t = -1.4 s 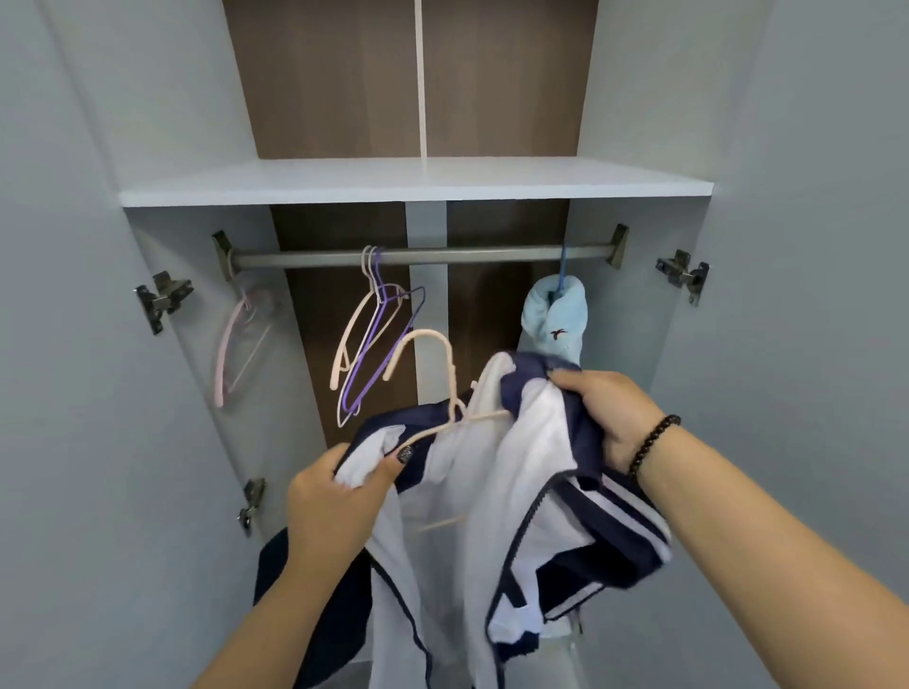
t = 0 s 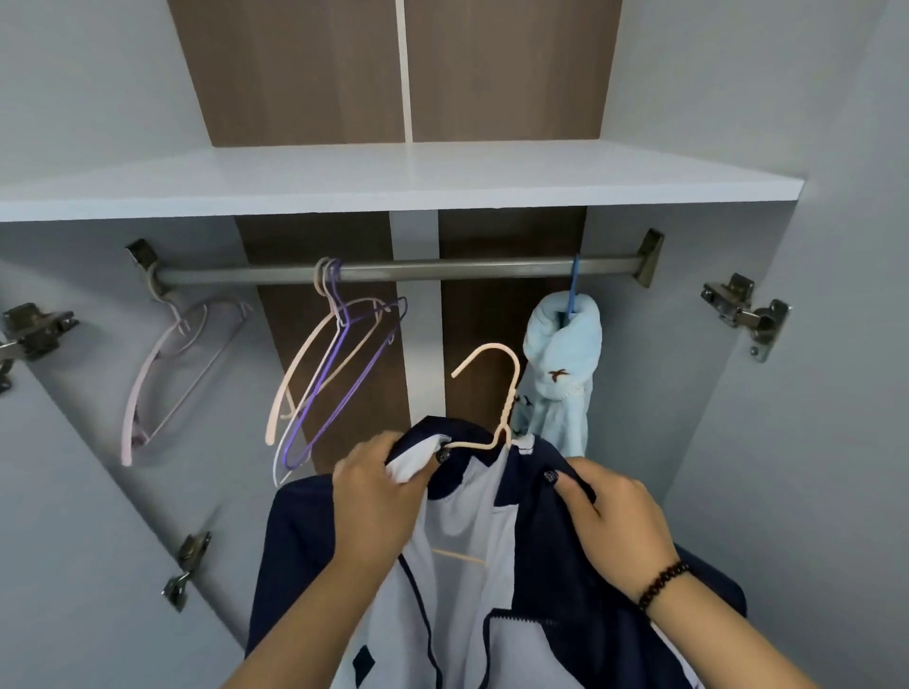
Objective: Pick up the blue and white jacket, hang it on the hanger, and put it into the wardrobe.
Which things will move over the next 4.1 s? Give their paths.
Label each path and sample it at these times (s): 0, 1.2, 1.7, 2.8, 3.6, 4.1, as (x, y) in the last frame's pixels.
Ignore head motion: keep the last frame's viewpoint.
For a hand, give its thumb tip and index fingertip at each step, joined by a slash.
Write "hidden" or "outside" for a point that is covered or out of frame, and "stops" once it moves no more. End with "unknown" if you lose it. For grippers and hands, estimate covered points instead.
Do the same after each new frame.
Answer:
navy blue and white jacket: (511, 568) (472, 420) (475, 439) (493, 471) (398, 586) (380, 625)
peach plastic hanger: (503, 433) (492, 310) stops
left hand: (438, 455)/(418, 458) (404, 383)/(410, 406) (429, 455)/(413, 431) (349, 590)/(357, 601) outside outside
right hand: (555, 471)/(545, 491) (527, 335)/(524, 354) (487, 369)/(545, 324) (511, 491)/(499, 502) outside outside

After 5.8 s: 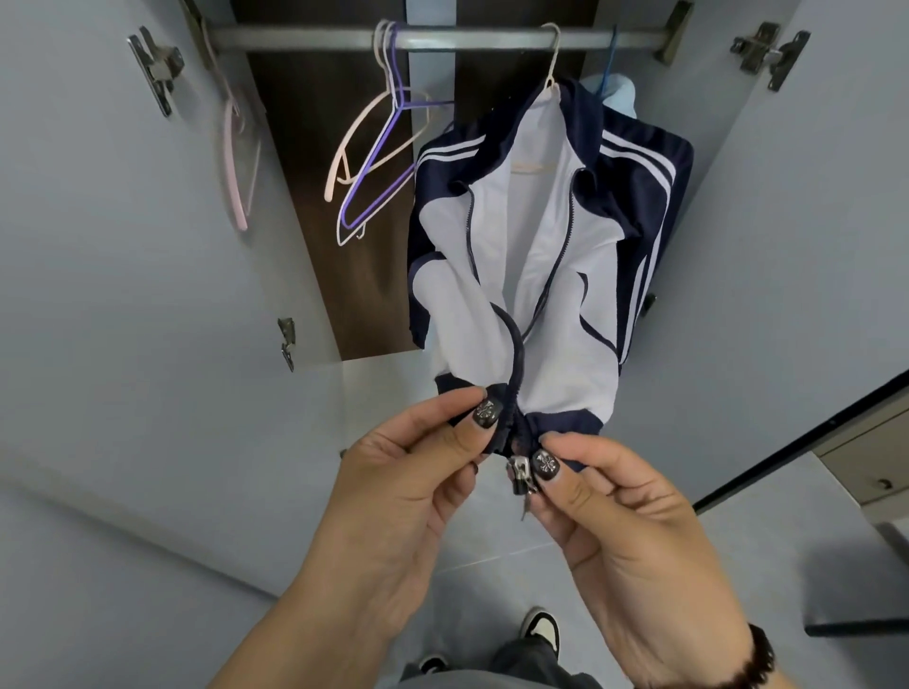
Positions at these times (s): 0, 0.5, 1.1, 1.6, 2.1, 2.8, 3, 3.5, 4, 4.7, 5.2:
navy blue and white jacket: (537, 263) (547, 264) (558, 266) (557, 255) (547, 254) (534, 267) (532, 261) (535, 250) (554, 204) (588, 197) (572, 188)
left hand: (493, 445)/(492, 401) (518, 442)/(509, 410) (528, 430)/(510, 399) (563, 451)/(548, 422) (528, 437)/(520, 420) (483, 459)/(483, 446) (480, 466)/(482, 426) (517, 436)/(525, 432) (536, 359)/(527, 324) (520, 333)/(529, 329) (556, 272)/(537, 277)
right hand: (538, 496)/(538, 453) (548, 512)/(562, 483) (553, 496)/(571, 483) (580, 473)/(613, 467) (543, 464)/(545, 444) (584, 410)/(620, 399) (551, 431)/(563, 405) (563, 403)/(581, 384) (567, 318)/(581, 307) (616, 242)/(632, 239) (571, 249)/(585, 234)

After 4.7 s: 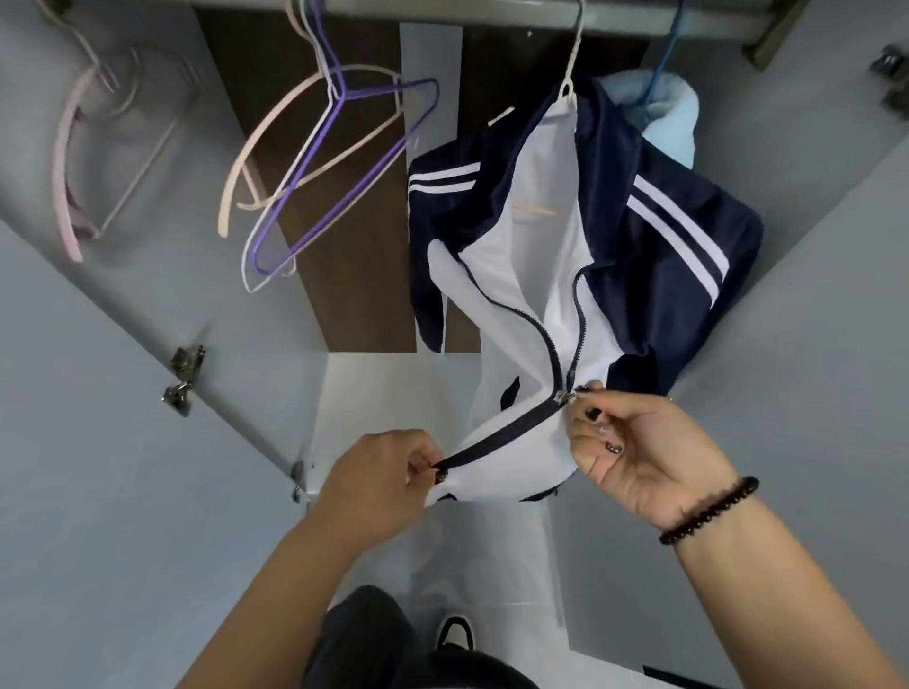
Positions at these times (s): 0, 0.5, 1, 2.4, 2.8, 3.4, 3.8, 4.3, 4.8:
navy blue and white jacket: (561, 298) (545, 273) (543, 244) (497, 223) (501, 234) (495, 228) (499, 238) (541, 247) (564, 245)
peach plastic hanger: (567, 90) (567, 90) (567, 90) (567, 90) (567, 90) (567, 90) (567, 90) (558, 82) (573, 63)
left hand: (431, 470)/(440, 472) (496, 397)/(463, 402) (472, 353)/(452, 343) (474, 293)/(471, 281) (477, 300)/(472, 294) (452, 285)/(448, 280) (427, 271)/(431, 273) (534, 161)/(543, 162) (599, 135)/(576, 162)
right hand: (573, 404)/(607, 397) (515, 379)/(538, 363) (499, 330)/(516, 310) (483, 264)/(498, 236) (500, 255)/(522, 236) (475, 257)/(484, 238) (584, 225)/(578, 208) (598, 223)/(595, 243) (623, 278)/(605, 296)

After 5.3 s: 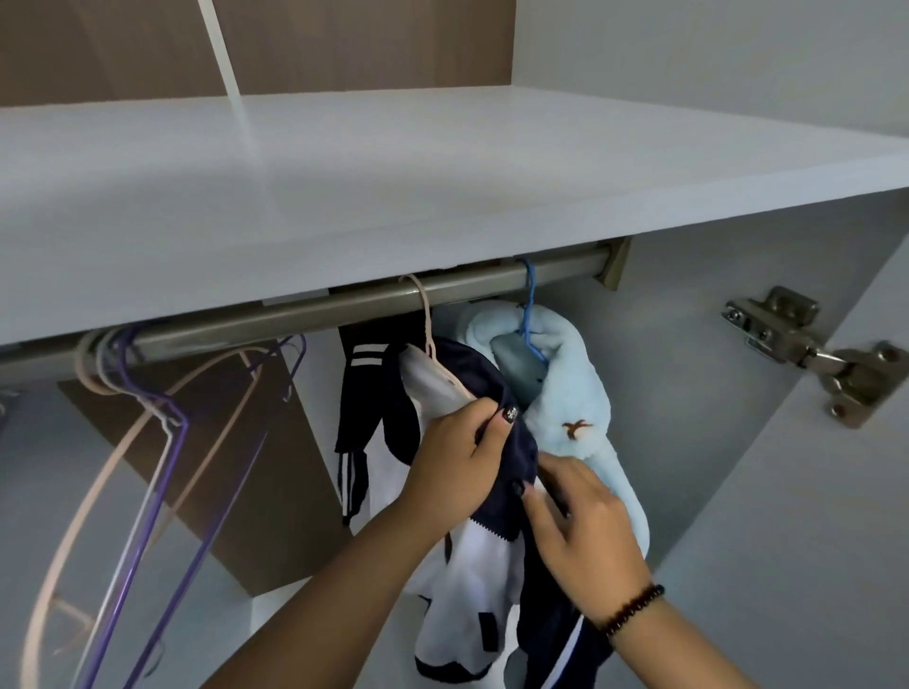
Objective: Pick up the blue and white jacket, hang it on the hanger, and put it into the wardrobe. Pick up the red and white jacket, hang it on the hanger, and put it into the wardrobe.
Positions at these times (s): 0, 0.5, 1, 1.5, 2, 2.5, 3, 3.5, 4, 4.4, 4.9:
navy blue and white jacket: (483, 540) (511, 515) (504, 512) (462, 501) (506, 504) (506, 490) (491, 500) (496, 516) stops
peach plastic hanger: (432, 355) (448, 354) (447, 358) (438, 360) (514, 340) (516, 340) (503, 344) (503, 344) (503, 344) (503, 344) hidden
left hand: (504, 409)/(479, 443) (414, 382)/(391, 352) (369, 369)/(372, 374) (353, 349)/(356, 338) (440, 381)/(440, 337) (441, 439)/(440, 384) (469, 528)/(468, 455) outside/(530, 634) outside outside unknown
right hand: (522, 486)/(516, 460) (586, 442)/(574, 440) (544, 437)/(558, 443) (527, 450)/(539, 461) (578, 443)/(573, 462) (579, 486)/(563, 467) (566, 553)/(553, 502) outside/(656, 676) outside unknown

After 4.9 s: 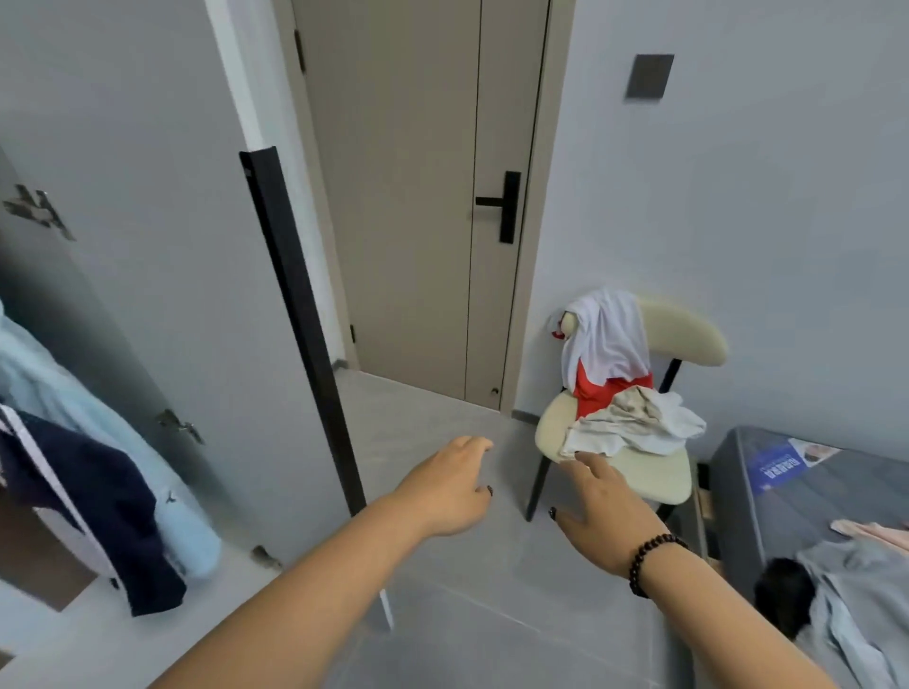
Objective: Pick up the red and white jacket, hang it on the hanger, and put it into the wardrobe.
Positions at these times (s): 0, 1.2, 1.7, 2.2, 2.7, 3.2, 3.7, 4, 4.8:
red and white jacket: (606, 352) (606, 352) (606, 352) (605, 354) (593, 375) (596, 365) (579, 309) (560, 293) (434, 381)
left hand: (489, 479)/(490, 433) (631, 312)/(633, 298) (624, 288)/(618, 274) (611, 279)/(600, 272) (591, 291)/(581, 288) (594, 287)/(584, 283) (584, 264)/(576, 254) (571, 259)/(530, 255) (479, 275)/(493, 273)
right hand: (549, 506)/(558, 461) (684, 325)/(685, 309) (671, 301)/(670, 292) (641, 293)/(640, 292) (624, 301)/(633, 298) (609, 281)/(612, 280) (590, 195)/(597, 206) (568, 164)/(574, 176) (534, 292)/(498, 269)

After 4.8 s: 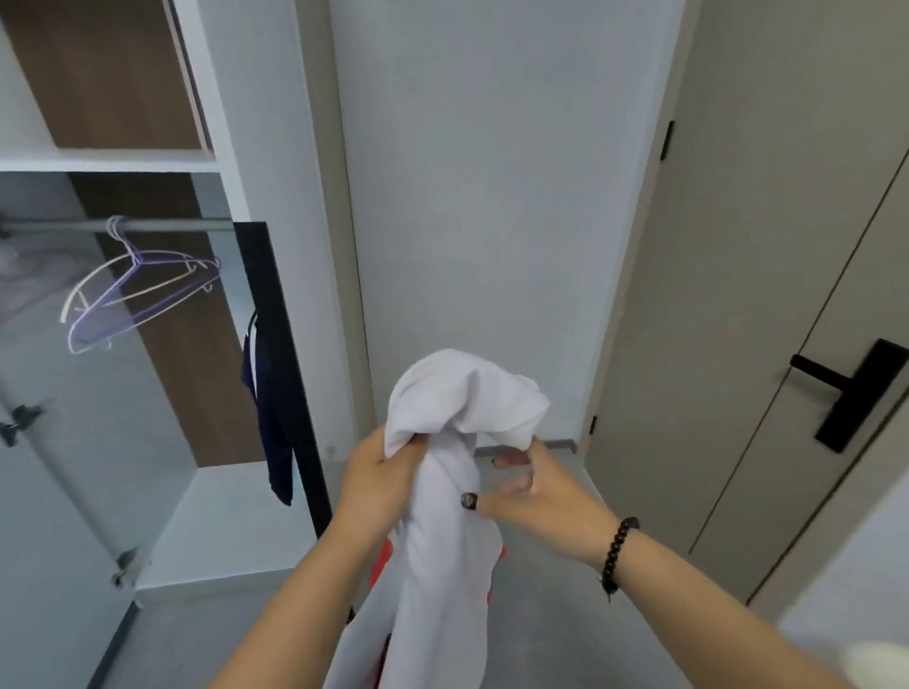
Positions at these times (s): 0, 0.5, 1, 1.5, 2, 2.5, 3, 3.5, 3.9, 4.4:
red and white jacket: (440, 511) (403, 611) (324, 682) (125, 607) (26, 619) (93, 511) (94, 456) (80, 443) (59, 421) (153, 439)
left hand: (423, 426)/(441, 435) (358, 530)/(357, 514) outside outside outside outside outside outside outside/(10, 355) (84, 388)/(56, 384)
right hand: (462, 502)/(488, 439) (427, 555)/(401, 552) (308, 515)/(314, 483) (80, 465)/(87, 469) outside/(5, 440) (27, 374)/(30, 367) (34, 330)/(39, 345) (54, 340)/(23, 341) (10, 307)/outside (135, 342)/(144, 332)

